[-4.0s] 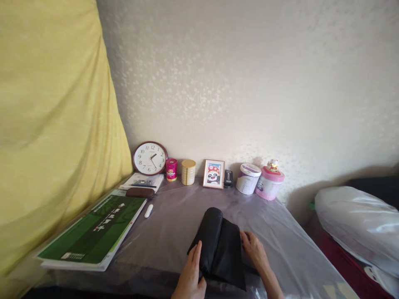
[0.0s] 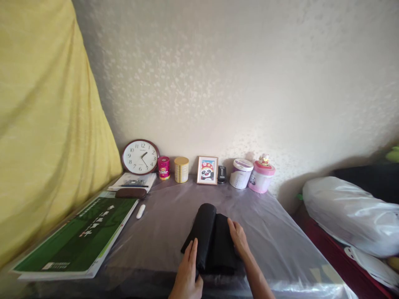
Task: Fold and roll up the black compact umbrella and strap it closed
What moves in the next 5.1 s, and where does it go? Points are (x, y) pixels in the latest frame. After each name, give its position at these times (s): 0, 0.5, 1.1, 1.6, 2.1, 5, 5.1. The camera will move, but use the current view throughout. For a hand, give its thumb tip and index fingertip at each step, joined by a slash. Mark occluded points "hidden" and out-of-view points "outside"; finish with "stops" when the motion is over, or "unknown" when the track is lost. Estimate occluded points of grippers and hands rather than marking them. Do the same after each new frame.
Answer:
left hand: (194, 277)/(195, 239) (193, 280)/(196, 241) (194, 286)/(197, 244) (191, 281)/(194, 251) (199, 278)/(206, 244) (196, 274)/(199, 242) (196, 277)/(197, 243)
right hand: (230, 219)/(227, 225) (231, 218)/(231, 229) (210, 207)/(209, 208) (204, 212)/(202, 213) (202, 220)/(198, 219) (223, 242)/(218, 237) (230, 234)/(223, 230)

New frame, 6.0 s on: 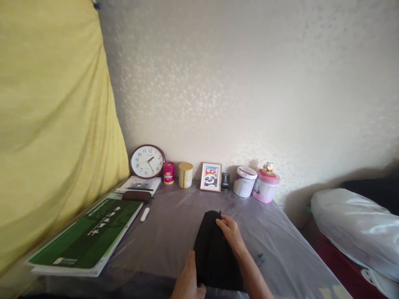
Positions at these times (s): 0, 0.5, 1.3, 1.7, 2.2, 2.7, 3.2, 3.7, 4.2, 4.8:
left hand: (199, 290)/(197, 250) (197, 291)/(197, 254) (194, 289)/(202, 250) (191, 295)/(200, 250) (195, 292)/(200, 249) (193, 292)/(200, 248) (194, 297)/(199, 250) (194, 290)/(196, 256) (198, 293)/(202, 251) (194, 292)/(198, 251)
right hand: (217, 219)/(216, 217) (204, 223)/(202, 222) (200, 230)/(196, 236) (208, 212)/(204, 214) (238, 242)/(234, 239) (229, 235)/(228, 235) (208, 220)/(208, 218) (201, 225)/(199, 226) (197, 237)/(193, 240) (203, 217)/(198, 220)

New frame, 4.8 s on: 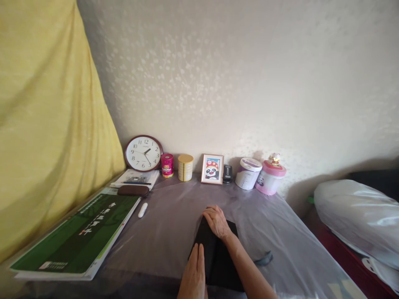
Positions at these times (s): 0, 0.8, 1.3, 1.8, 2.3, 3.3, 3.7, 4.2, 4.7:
left hand: (197, 291)/(201, 247) (198, 292)/(200, 246) (197, 292)/(200, 246) (195, 293)/(200, 247) (193, 285)/(196, 255) (202, 278)/(206, 252) (201, 282)/(202, 247) (198, 289)/(200, 246) (194, 288)/(199, 245)
right hand: (205, 213)/(200, 215) (235, 237)/(235, 235) (232, 231)/(230, 227) (209, 219)/(209, 216) (202, 227)/(199, 228) (201, 241)/(194, 241) (203, 217)/(198, 221) (235, 219)/(232, 218) (228, 234)/(228, 233)

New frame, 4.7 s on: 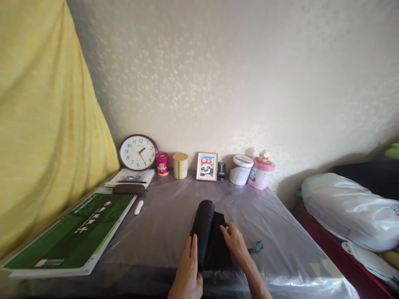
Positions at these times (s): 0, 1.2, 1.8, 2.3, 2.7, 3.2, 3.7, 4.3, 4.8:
left hand: (190, 276)/(194, 237) (190, 272)/(191, 240) (189, 271)/(195, 236) (187, 268)/(189, 237) (190, 265)/(190, 235) stops
right hand: (222, 226)/(222, 225) (199, 214)/(196, 215) (194, 222)/(189, 222) (194, 215)/(187, 219) (208, 200)/(206, 197) (220, 223)/(218, 222) (209, 217)/(209, 211) (198, 217)/(197, 211) (193, 223)/(188, 221)

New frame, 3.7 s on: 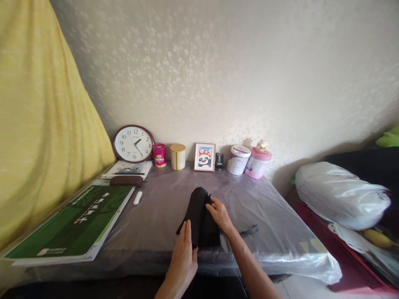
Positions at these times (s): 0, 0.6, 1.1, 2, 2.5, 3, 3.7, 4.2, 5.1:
right hand: (208, 204)/(208, 200) (197, 205)/(196, 199) (193, 211)/(187, 208) (204, 191)/(202, 187) (215, 203)/(210, 200) (211, 204)/(205, 202) (209, 209)/(205, 200) (202, 209)/(197, 201) (191, 198)/(186, 197)

